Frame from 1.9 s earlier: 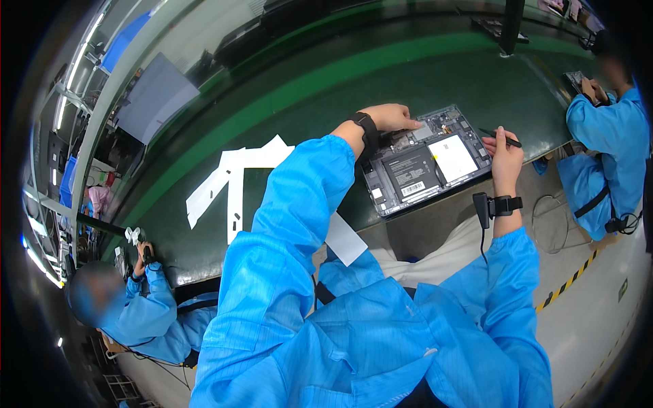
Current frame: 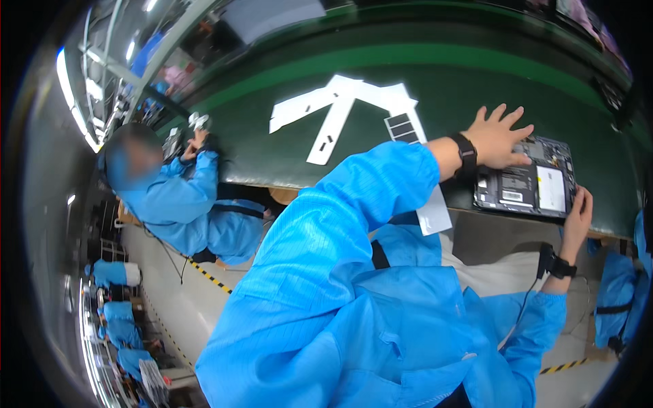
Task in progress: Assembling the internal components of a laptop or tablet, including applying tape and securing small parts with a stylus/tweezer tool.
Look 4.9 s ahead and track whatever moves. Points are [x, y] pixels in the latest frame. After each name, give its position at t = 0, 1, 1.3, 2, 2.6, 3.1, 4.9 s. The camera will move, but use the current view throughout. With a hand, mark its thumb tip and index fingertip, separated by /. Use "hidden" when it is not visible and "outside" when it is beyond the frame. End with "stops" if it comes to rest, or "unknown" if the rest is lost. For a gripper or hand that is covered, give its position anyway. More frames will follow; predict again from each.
open tablet chassis with battery: [524, 176] [451, 54] [389, 50] [355, 51] stops
left hand: [525, 161]/[525, 126] [400, 28]/[411, 35] [349, 37]/[358, 43] [415, 159]/[408, 138] [432, 203]/[428, 169] [427, 197]/[424, 169] [427, 192]/[425, 167]
right hand: [581, 193]/[577, 188] [561, 155]/[558, 149] [568, 172]/[562, 167] [558, 171]/[555, 164] [554, 171]/[552, 162] [555, 172]/[554, 164] [552, 166]/[550, 159]

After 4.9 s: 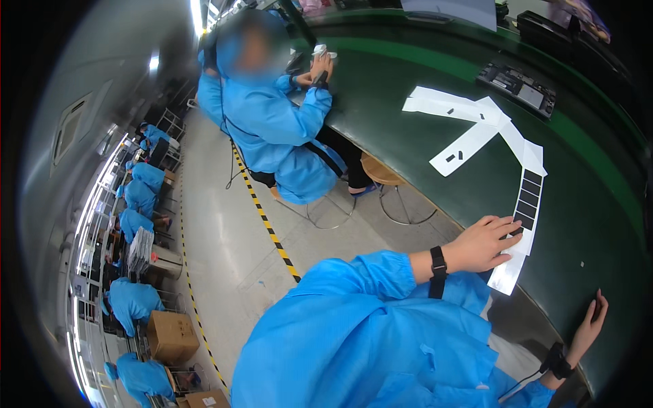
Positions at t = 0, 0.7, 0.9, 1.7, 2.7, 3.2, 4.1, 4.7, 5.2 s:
black tweezers: hidden [598, 306] [601, 307] hidden hidden hidden [607, 347] stops
white backing strip with black tape pieces: [521, 231] [521, 231] [521, 231] [521, 231] [521, 231] [521, 231] [521, 231] [514, 213] [509, 206]
left hand: [508, 259]/[521, 237] [501, 243]/[515, 225] [504, 242]/[518, 223] [489, 213]/[506, 199] [497, 271]/[515, 247] [493, 284]/[519, 248] [478, 269]/[516, 246] [493, 277]/[519, 241] [503, 266]/[520, 236]
right hand: [597, 305]/[599, 297] [586, 308]/[595, 300] [588, 311]/[596, 301] [607, 327]/[608, 315] [607, 346]/[616, 335] [608, 345]/[617, 333] [597, 348]/[608, 340] stops

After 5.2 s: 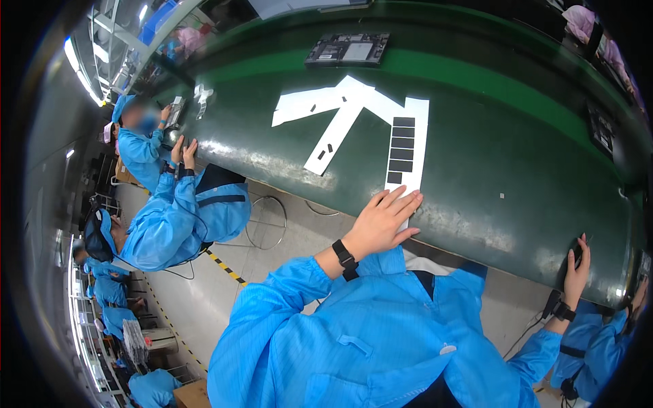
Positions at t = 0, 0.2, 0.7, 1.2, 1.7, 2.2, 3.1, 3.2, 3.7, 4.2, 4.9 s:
open tablet chassis with battery: [602, 131] [602, 131] [602, 131] [597, 144] [598, 133] [519, 224] [514, 228] stops
black tweezers: [580, 248] [581, 250] [613, 218] [598, 231] [582, 245] [564, 257] [492, 235] [464, 218] [450, 211] [450, 217] [562, 229]
white backing strip with black tape pieces: [399, 173] [400, 169] [420, 216] stops
small black tape piece: hidden hidden hidden hidden hidden hidden hidden hidden [420, 214] [420, 214] [533, 213]
left hand: [416, 231]/[420, 197] [411, 225]/[420, 195] [500, 131]/[502, 128] [578, 127]/[565, 118] [582, 120]/[560, 101] [486, 235]/[471, 199] [413, 253]/[421, 235] [413, 241]/[420, 220] unknown
right hand: [574, 253]/[579, 240] [575, 254]/[580, 241] [608, 217]/[608, 205] [617, 162]/[622, 166] [620, 171]/[620, 166] [560, 250]/[560, 247] [479, 225]/[475, 223] [452, 210]/[450, 212] [440, 207]/[443, 208] [441, 210]/[438, 203] [561, 220]/[559, 207]

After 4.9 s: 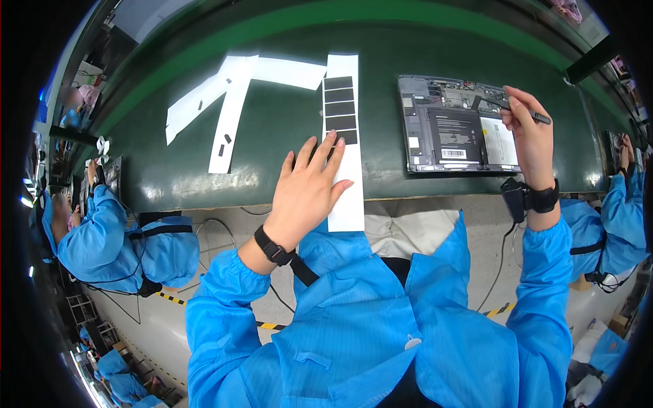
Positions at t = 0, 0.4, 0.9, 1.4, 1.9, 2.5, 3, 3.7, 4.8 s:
black tweezers: [516, 109] [487, 83] [476, 81] [478, 82] [475, 82] [479, 74] [556, 147] [383, 174] [382, 161]
small black tape piece: [475, 103] [446, 88] [437, 87] [440, 87] hidden hidden hidden hidden hidden
left hand: [345, 182]/[338, 143] [364, 141]/[354, 119] [434, 81]/[423, 72] [439, 90]/[428, 82] [440, 98]/[429, 83] [440, 95]/[429, 86] [439, 99]/[427, 88] [346, 197]/[333, 155] [342, 187]/[336, 161]
right hand: [512, 100]/[503, 88] [476, 76]/[465, 69] [466, 75]/[458, 73] [467, 76]/[459, 73] [464, 78]/[456, 75] [468, 67]/[462, 71] [558, 140]/[551, 138] [370, 173]/[369, 168] [367, 155]/[364, 149]

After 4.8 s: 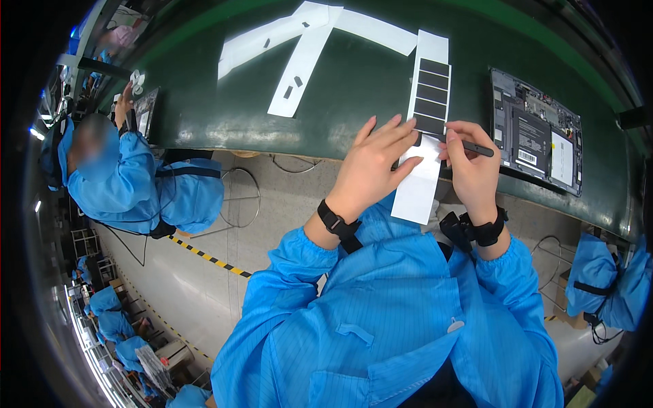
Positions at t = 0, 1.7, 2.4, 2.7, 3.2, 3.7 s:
black tweezers: [461, 144] [588, 125] stops
small black tape piece: [418, 140] [563, 115] [557, 115] [556, 115] hidden hidden
left hand: [415, 160]/[415, 132] [568, 88]/[556, 75] [557, 117]/[544, 98] [556, 118]/[544, 100] stops
right hand: [449, 134]/[445, 127] [588, 117]/[580, 108] [580, 118]/[573, 110] [580, 118]/[572, 111] [580, 118]/[572, 112] [587, 117]/[578, 113]

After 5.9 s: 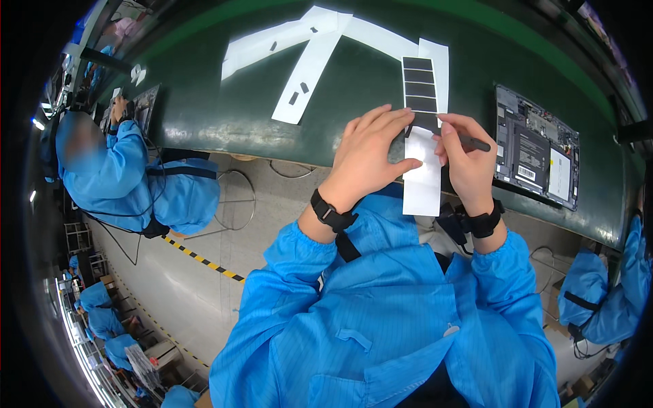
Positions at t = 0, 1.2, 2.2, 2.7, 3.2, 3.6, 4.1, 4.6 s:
black tweezers: [457, 137] [573, 154] [561, 142] [557, 142] [556, 142] [556, 140] [589, 176] [581, 200]
small black tape piece: [408, 131] [553, 120] [543, 116] [540, 114] [539, 114] hidden hidden hidden
left hand: [413, 162]/[410, 116] [548, 117]/[542, 128] [539, 111]/[526, 111] [534, 114]/[522, 109] [531, 113]/[522, 108] [535, 113]/[518, 97] [538, 119]/[512, 102] [515, 80]/[488, 63]
right hand: [442, 127]/[436, 118] [575, 144]/[572, 134] [561, 131]/[558, 122] [554, 130]/[552, 122] [553, 130]/[551, 123] [553, 128]/[549, 123] [594, 166]/[586, 155] [588, 194]/[579, 180]

